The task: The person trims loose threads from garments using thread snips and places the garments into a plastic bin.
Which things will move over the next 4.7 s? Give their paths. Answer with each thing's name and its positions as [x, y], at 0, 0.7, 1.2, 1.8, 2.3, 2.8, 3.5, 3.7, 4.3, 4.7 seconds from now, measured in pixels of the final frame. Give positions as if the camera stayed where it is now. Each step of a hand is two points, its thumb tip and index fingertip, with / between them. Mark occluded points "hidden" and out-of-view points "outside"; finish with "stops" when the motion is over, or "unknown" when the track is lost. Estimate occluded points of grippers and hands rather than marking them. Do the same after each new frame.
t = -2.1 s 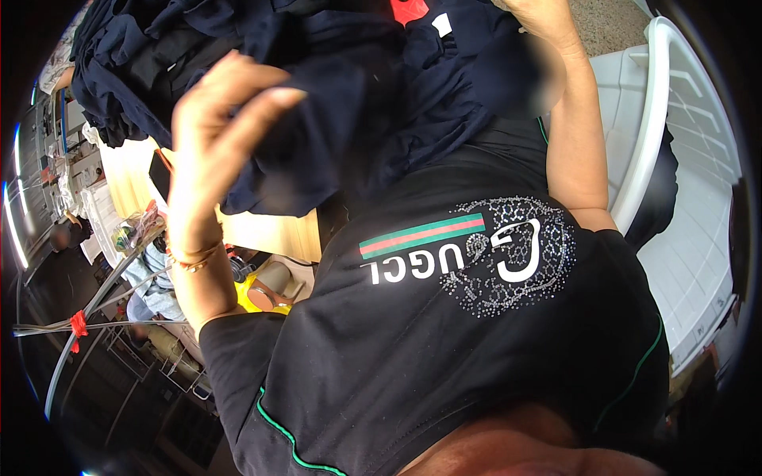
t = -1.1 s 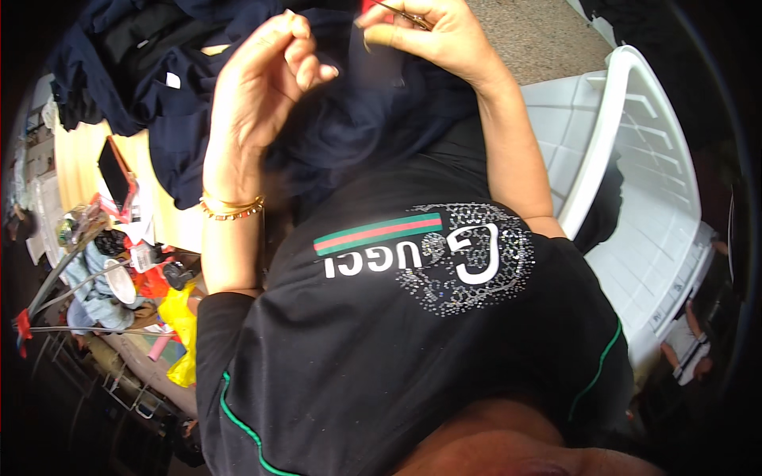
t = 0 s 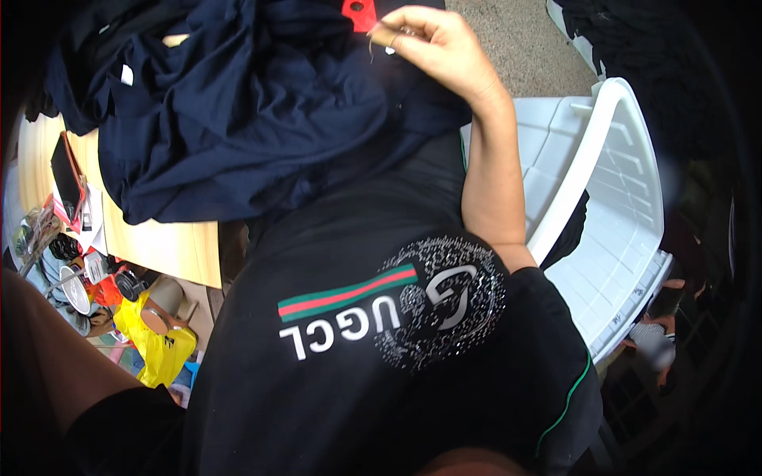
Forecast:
thread snips: [405, 32] [405, 20] [411, 23] [446, 19] [432, 8] [416, 12] [391, 19] [388, 16] [431, 11] [378, 34]
navy garment: [244, 131] [244, 131] [244, 131] [244, 131] [228, 106] [205, 87] [202, 92] [202, 97] [187, 103] [180, 107]
left hand: [342, 5]/[364, 18] [436, 73]/[437, 65] [404, 131]/[406, 100] [397, 161]/[400, 118] [351, 62]/[355, 54] [313, 12]/[329, 12] [310, 13]/[333, 14] [315, 18]/[336, 16] [298, 56]/[321, 42] [308, 50]/[330, 36]
right hand: [372, 37]/[372, 26] [383, 27]/[381, 22] [390, 26]/[390, 25] [420, 17]/[421, 20] [411, 16]/[405, 4] [390, 25]/outside [368, 38]/[360, 3] [372, 34]/[364, 7] [403, 19]/[401, 8] [362, 55]/[342, 14]

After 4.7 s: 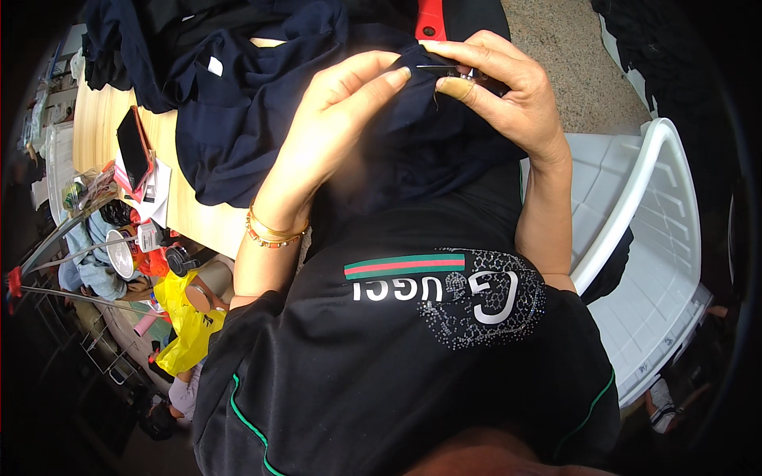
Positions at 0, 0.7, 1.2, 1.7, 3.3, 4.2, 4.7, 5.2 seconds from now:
thread snips: [458, 70] [463, 61] [475, 54] [420, 85] hidden [387, 101] [527, 42] [624, 121]
navy garment: [286, 107] [286, 112] [278, 113] [264, 123] outside [173, 43] stops
navy garment: hidden hidden hidden hidden [424, 132] [421, 158] [459, 102] [508, 134]
left hand: [400, 77]/[417, 66] [399, 76]/[417, 70] [382, 116]/[396, 97] [375, 98]/[395, 78] outside [335, 114]/[342, 102] [483, 193]/[504, 169] [478, 59]/[467, 30]
right hand: [444, 87]/[429, 49] [437, 84]/[424, 50] [447, 61]/[447, 57] [416, 100]/[399, 65] [555, 28]/[563, 8] [388, 114]/[388, 123] [537, 52]/[463, 30] [624, 156]/[597, 167]

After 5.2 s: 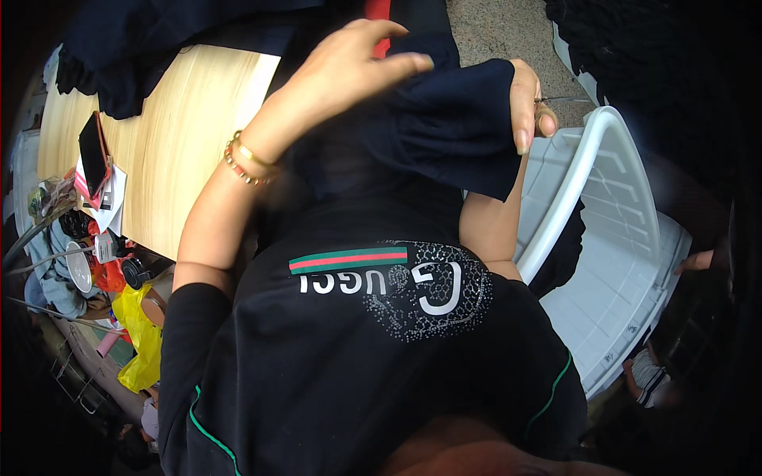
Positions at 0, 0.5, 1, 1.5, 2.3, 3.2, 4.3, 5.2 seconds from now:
thread snips: [550, 99] [542, 168] [510, 187] [457, 60] [398, 48] [431, 59] [414, 63] [414, 75]
navy garment: [435, 125] [420, 156] [406, 156] [382, 119] [366, 116] [369, 120] [367, 135] [377, 143]
left hand: [410, 60]/[402, 34] [424, 105]/[422, 88] [409, 108]/[413, 101] [345, 43]/[354, 38] [331, 43]/[345, 38] [358, 66]/[370, 62] [375, 75]/[384, 66] [366, 74]/[376, 72]
right hand: [553, 132]/[525, 146] [514, 205]/[489, 197] [488, 203]/[465, 204] [434, 68]/[430, 46] [396, 63]/[395, 37] [405, 73]/[403, 43] [388, 72]/[385, 59] [406, 86]/[395, 59]

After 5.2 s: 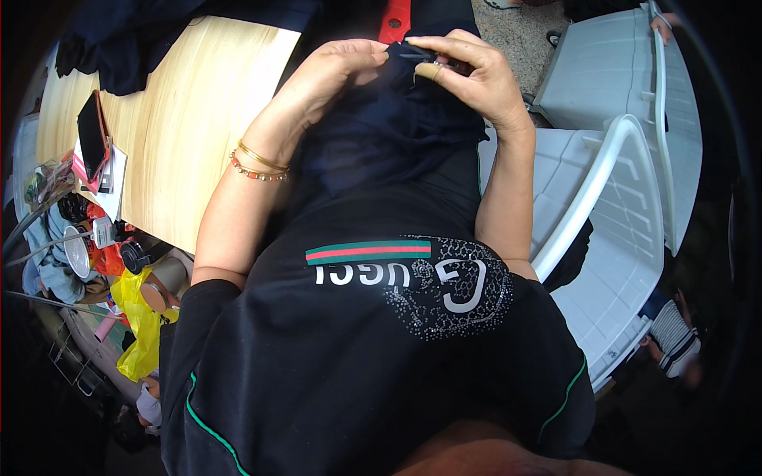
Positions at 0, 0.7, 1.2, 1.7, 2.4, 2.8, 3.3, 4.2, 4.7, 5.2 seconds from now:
thread snips: [433, 58] [394, 48] [448, 17] [550, 35] outside [635, 64] [567, 273] [535, 282] [548, 289] [567, 255]
navy garment: [393, 125] [385, 127] [404, 108] outside outside outside outside stops
bundle of black garments: hidden hidden [583, 253] [583, 253] [583, 253] [583, 253] [583, 253] [558, 248] [564, 252] [698, 363]
left hand: [383, 55]/[393, 53] [366, 53]/[382, 53] [344, 129]/[346, 94] unknown
right hand: [424, 70]/[414, 41] [408, 67]/[400, 48] [444, 32]/[445, 9] [528, 29]/[542, 8] outside [626, 67]/[626, 56] [568, 261]/[577, 271] [530, 264]/[526, 264] [548, 274]/[547, 267] [681, 396]/[708, 352]

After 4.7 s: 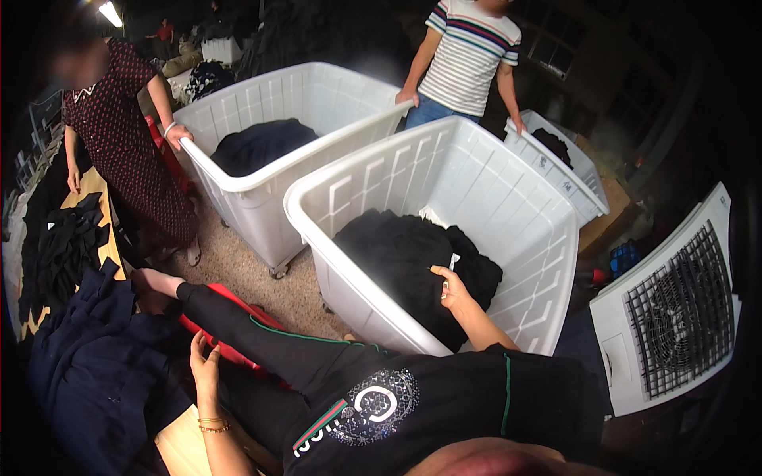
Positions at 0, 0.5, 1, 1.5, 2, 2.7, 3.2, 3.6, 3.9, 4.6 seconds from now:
thread snips: [450, 267] [394, 270] [277, 273] [418, 211] [429, 258] hidden hidden hidden hidden hidden
bundle of black garments: [405, 262] [386, 187] [229, 338] [268, 363] [270, 363] [270, 363] [270, 363] hidden hidden hidden
bundle of black garments: hidden hidden hidden [410, 277] [408, 274] [395, 238] [265, 323] [208, 370] [256, 350] [282, 346]
bundle of black garments: hidden hidden hidden hidden hidden hidden hidden hidden [413, 276] [417, 258]
left hand: [217, 349]/[201, 330] [213, 343]/[198, 324] [161, 352]/[176, 339] [230, 351]/[219, 333] [228, 355]/[224, 340] [232, 353]/[227, 337] [181, 353]/[193, 339] [198, 431]/[197, 415] [189, 392]/[179, 377] [268, 361]/[240, 347]
right hand: [436, 267]/[431, 267] [482, 135]/[436, 115] [272, 308]/[269, 301] [402, 222]/[406, 221] [410, 267]/[429, 264] [428, 202]/[420, 206] [305, 165]/[270, 154] [195, 322]/[191, 309] [382, 208]/[386, 209] [405, 270]/[418, 260]

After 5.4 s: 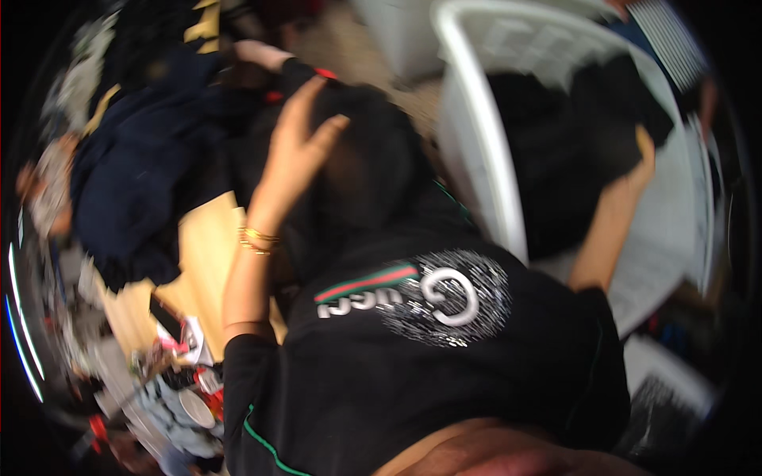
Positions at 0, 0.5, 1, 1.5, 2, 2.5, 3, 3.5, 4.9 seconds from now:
thread snips: hidden hidden hidden hidden [329, 136] [326, 108] [320, 117] [347, 185] hidden
bundle of black garments: [577, 137] [588, 88] [304, 179] [338, 179] [332, 190] [303, 170] [307, 176] [316, 187] [340, 187]
left hand: [341, 123]/[321, 82] [511, 73]/outside [212, 196]/[228, 170] [292, 213]/[251, 193] [292, 222]/[287, 198] [304, 209]/[298, 188] [254, 161]/[249, 148] [265, 156]/[264, 136] [263, 187]/[255, 173]

